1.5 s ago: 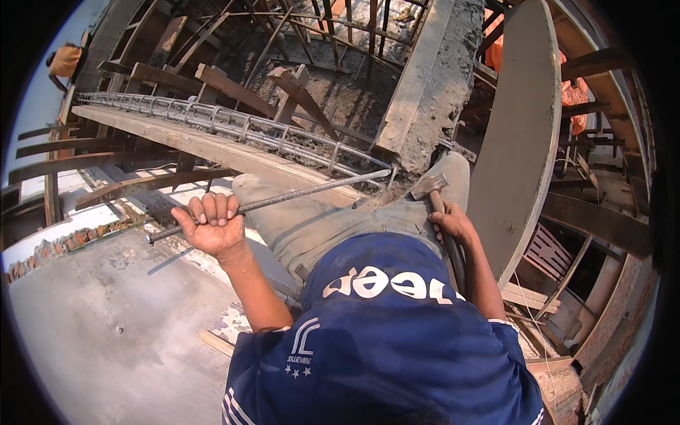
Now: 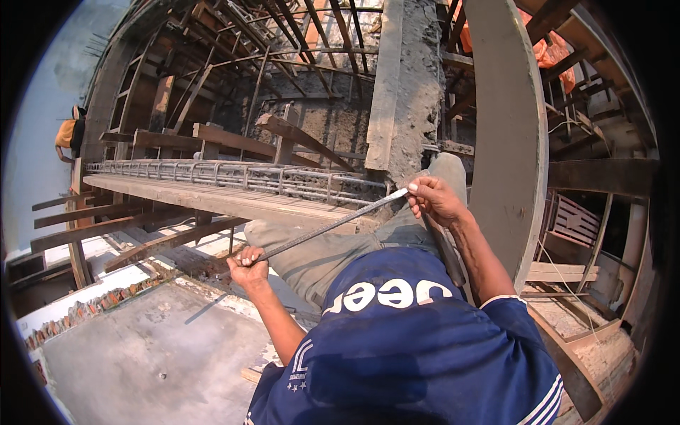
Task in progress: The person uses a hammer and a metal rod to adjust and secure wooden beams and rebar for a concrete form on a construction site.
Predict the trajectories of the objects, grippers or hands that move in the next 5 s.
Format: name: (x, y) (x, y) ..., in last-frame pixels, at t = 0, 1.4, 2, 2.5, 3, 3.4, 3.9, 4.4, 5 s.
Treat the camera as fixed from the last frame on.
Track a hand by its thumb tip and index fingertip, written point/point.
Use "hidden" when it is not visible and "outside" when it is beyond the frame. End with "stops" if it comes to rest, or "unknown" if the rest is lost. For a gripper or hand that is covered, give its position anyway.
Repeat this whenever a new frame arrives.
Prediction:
ribbed steel chisel rod: (322, 229) (293, 233) (372, 89) (444, 91) (429, 132) (442, 141) (355, 202) (350, 180) (367, 177)
left hand: (224, 256)/(237, 259) (217, 257)/(228, 255) (336, 270)/(323, 186) (327, 419)/(339, 419) outside/(278, 416) (313, 423)/(323, 410) (305, 261)/(303, 216) (334, 228)/(320, 181) (326, 220)/(320, 206)
right hand: (411, 185)/(411, 192) (391, 205)/(393, 199) (346, 126)/(364, 132) (424, 64)/(421, 88) (458, 70)/(426, 98) (511, 81)/(491, 101) (415, 152)/(379, 180) (327, 176)/(333, 183) (349, 165)/(356, 178)

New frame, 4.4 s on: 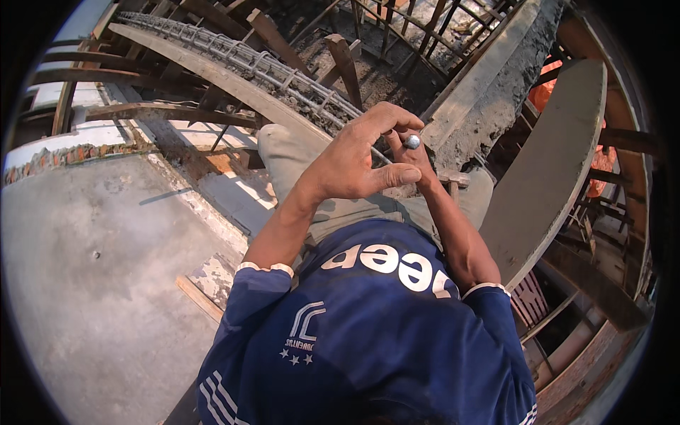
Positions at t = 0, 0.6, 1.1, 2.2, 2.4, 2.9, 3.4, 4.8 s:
ribbed steel chisel rod: (408, 140) (422, 148) (392, 99) (342, 141) (357, 151) (360, 139) (362, 128) (369, 127)
wooden-handled hammer: (454, 193) (454, 193) (454, 193) (458, 210) (521, 173) (402, 163) (647, 207) hidden
left hand: (418, 180)/(418, 125) (378, 165)/(373, 147) (412, 102)/(403, 109) (369, 133)/(350, 150) (384, 148)/(361, 159) (399, 148)/(392, 150) (384, 133)/(369, 146) (387, 132)/(371, 145)
right hand: (390, 124)/(387, 133) (415, 127)/(410, 142) (421, 179)/(432, 152) (451, 217)/(458, 194) (501, 233)/(535, 172) (431, 193)/(438, 177) (646, 241)/(640, 209) unknown

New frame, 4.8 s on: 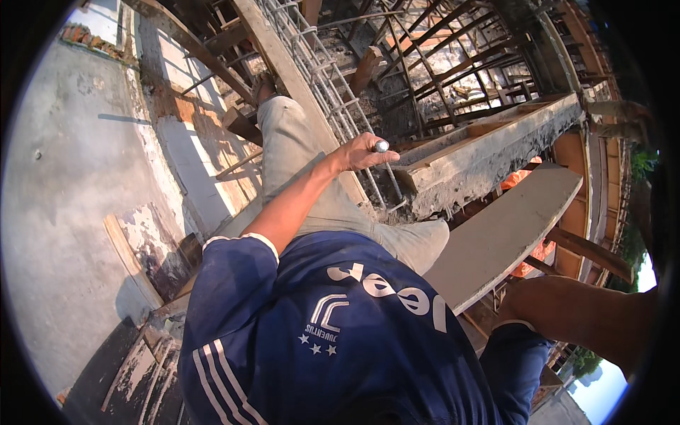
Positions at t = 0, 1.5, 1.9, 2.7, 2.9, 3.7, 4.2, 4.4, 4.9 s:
ribbed steel chisel rod: (379, 147) hidden hidden (371, 214) hidden hidden hidden (386, 140) (371, 133)
wooden-handled hammer: hidden (426, 235) (427, 234) (428, 234) (427, 234) (428, 236) (426, 236) (432, 236) (485, 245)
left hand: (394, 158)/(372, 162) (401, 247)/(379, 234) (404, 260)/(389, 245) (383, 225)/(366, 220) (379, 240)/(366, 233) (423, 116)/(393, 143) (415, 151)/(383, 166) (409, 146)/(377, 156) (396, 140)/(370, 151)

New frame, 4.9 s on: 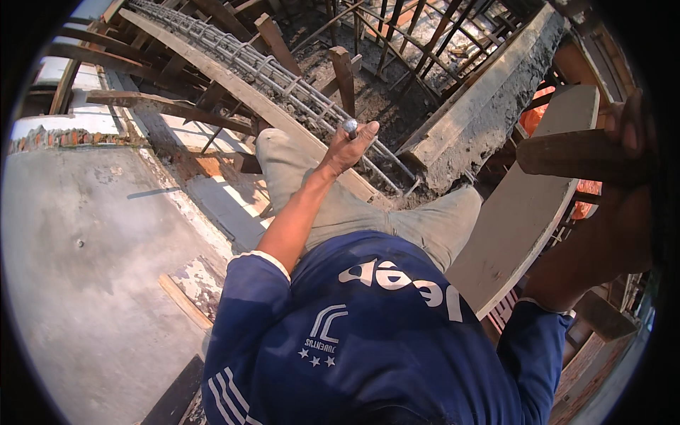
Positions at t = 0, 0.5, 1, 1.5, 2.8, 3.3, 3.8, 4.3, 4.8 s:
ribbed steel chisel rod: (351, 129) (343, 139) (385, 167) (374, 155) (334, 141) (336, 120) (372, 137) (401, 162) (409, 211)
wooden-handled hammer: (491, 201) (643, 164) (402, 157) (529, 173) (470, 215) (507, 161) (477, 106) (647, 245) (561, 200)
left hand: (375, 126)/(357, 146) (368, 132)/(353, 151) (400, 160)/(383, 165) (396, 160)/(375, 167) (333, 107)/(329, 145) (349, 91)/(341, 126) (393, 139)/(382, 150) (419, 175)/(400, 176) (425, 216)/(400, 207)

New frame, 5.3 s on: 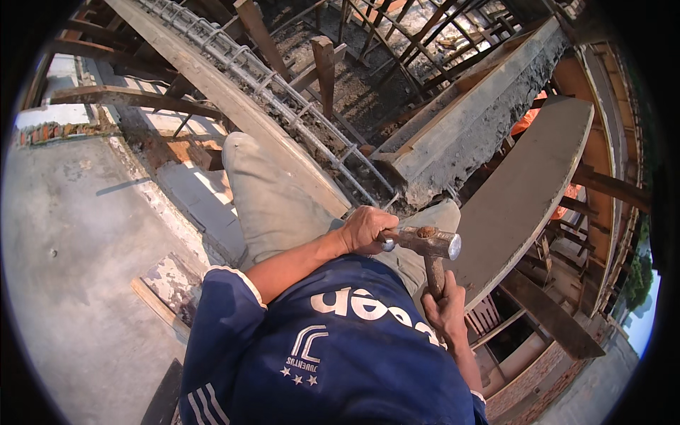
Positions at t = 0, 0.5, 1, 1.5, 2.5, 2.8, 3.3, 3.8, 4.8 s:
ribbed steel chisel rod: (384, 237) (379, 225) (379, 225) (381, 221) (372, 221) (381, 224) (380, 226) (393, 243) (294, 124)
wooden-handled hammer: (433, 266) (474, 271) (420, 264) (528, 357) (496, 325) (447, 264) (427, 263) (433, 259) (615, 280)
left hand: (400, 234)/(381, 228) (402, 226)/(376, 224) (399, 224)/(379, 224) (401, 219)/(379, 218) (393, 221)/(368, 215) (399, 225)/(378, 217) (400, 227)/(379, 221) (407, 247)/(389, 243) (306, 91)/(302, 127)
right hand: (429, 291)/(438, 285) (453, 293)/(460, 287) (427, 285)/(435, 279) (508, 335)/(523, 330) (453, 296)/(472, 296) (436, 285)/(443, 273) (420, 283)/(428, 278) (424, 277)/(425, 272) (622, 258)/(641, 211)

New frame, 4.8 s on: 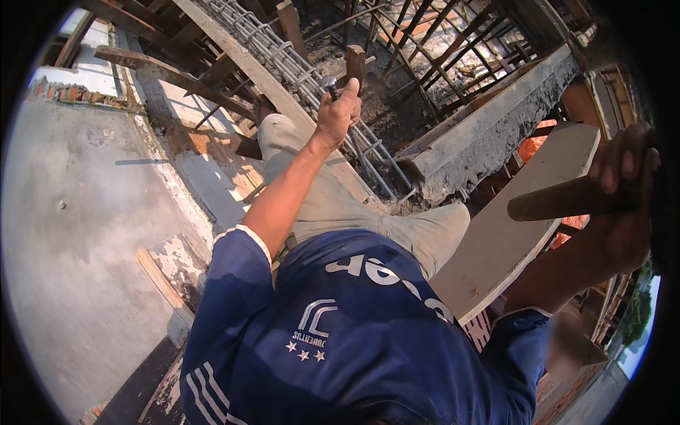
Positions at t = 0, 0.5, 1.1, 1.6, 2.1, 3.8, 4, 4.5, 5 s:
ribbed steel chisel rod: (340, 104) (330, 108) (349, 112) (339, 131) (341, 147) (317, 114) (305, 103) (325, 123) (339, 140)
wooden-handled hammer: (606, 191) (398, 128) (367, 62) (514, 80) (419, 79) (318, 88) (518, 31) (358, 77) (378, 113)
left hand: (354, 78)/(346, 109) (343, 83)/(343, 110) (366, 103)/(365, 120) (364, 110)/(353, 138) (363, 134)/(352, 156) (323, 94)/(323, 116) (318, 89)/(315, 110) (336, 106)/(333, 116) (345, 119)/(342, 136)
right hand: (605, 169)/(610, 135) (419, 131)/(417, 116) (398, 81)/(399, 60) unknown

